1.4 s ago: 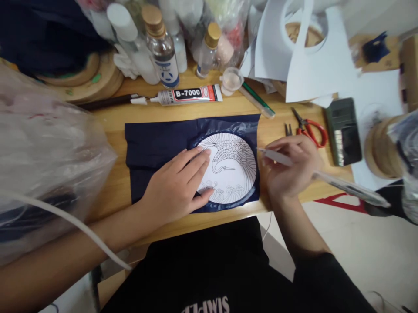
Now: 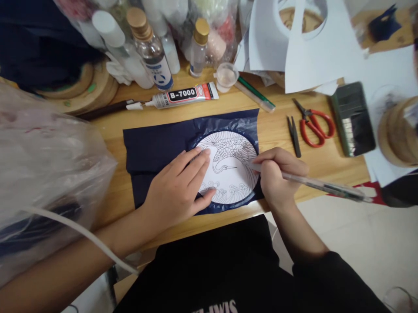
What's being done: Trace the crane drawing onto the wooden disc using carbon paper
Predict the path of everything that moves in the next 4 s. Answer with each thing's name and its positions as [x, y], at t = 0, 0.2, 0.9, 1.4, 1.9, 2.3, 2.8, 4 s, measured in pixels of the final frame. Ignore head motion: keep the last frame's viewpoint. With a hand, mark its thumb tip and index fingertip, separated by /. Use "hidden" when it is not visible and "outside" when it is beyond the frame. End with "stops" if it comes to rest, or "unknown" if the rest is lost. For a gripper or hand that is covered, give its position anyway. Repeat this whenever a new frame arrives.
clear ballpoint pen: [306, 181] [307, 181] [310, 183] [310, 183] [313, 183] [314, 183] [309, 183] [315, 194]
right hand: [265, 162]/[253, 165] [267, 163]/[254, 166] [268, 163]/[253, 166] [268, 164]/[253, 166] [269, 165]/[255, 168] [268, 165]/[254, 169] [267, 164]/[253, 166] [270, 173]/[257, 174]

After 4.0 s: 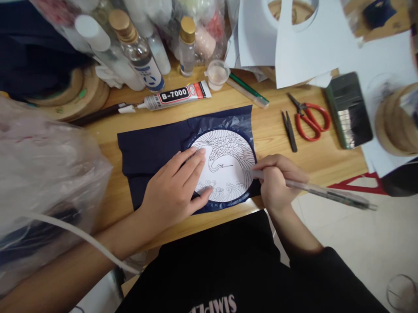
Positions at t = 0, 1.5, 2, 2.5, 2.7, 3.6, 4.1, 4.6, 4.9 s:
clear ballpoint pen: [310, 189] [313, 188] [317, 187] [310, 201] [308, 200] [311, 200] [312, 201] [316, 206] [316, 211]
right hand: [265, 169]/[252, 171] [266, 172]/[253, 175] [274, 170]/[263, 172] [267, 179]/[256, 179] [267, 177]/[254, 177] [268, 178]/[254, 180] [268, 179]/[255, 181] [272, 180]/[261, 183] [297, 174]/[272, 172]

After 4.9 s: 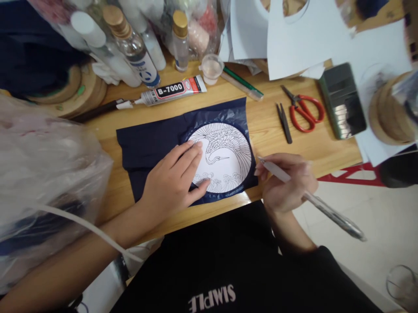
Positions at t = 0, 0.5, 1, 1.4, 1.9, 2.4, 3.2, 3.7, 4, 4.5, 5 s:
clear ballpoint pen: [307, 195] [303, 203] [304, 203] [298, 194] stops
right hand: [290, 161]/[266, 160] [299, 169]/[262, 165] [263, 177]/[253, 175] [260, 174]/[248, 174] [259, 174]/[248, 176] [260, 175]/[248, 175] [261, 177]/[248, 178] [259, 178]/[246, 181] [258, 178]/[245, 182] stops

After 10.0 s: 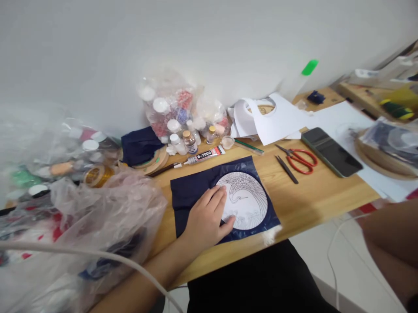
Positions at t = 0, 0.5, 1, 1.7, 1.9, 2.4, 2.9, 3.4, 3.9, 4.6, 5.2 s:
clear ballpoint pen: hidden hidden hidden [291, 214] [287, 213] [283, 212] [283, 211] [284, 211] [287, 212] [291, 214] [292, 215]

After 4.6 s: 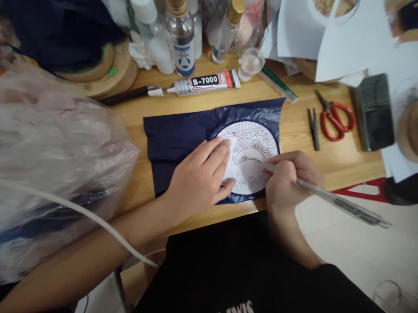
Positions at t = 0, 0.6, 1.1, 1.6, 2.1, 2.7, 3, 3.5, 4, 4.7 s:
clear ballpoint pen: [316, 190] [318, 191] [311, 190] [305, 186] [308, 186] [313, 189] [312, 189] [316, 190] [321, 192] [301, 185]
right hand: [280, 168]/[267, 164] [282, 168]/[270, 163] [276, 167]/[263, 163] [269, 165]/[258, 163] [273, 165]/[259, 163] [276, 167]/[263, 164] [278, 167]/[264, 163] [281, 168]/[267, 164] [284, 168]/[272, 163] [268, 165]/[257, 163]

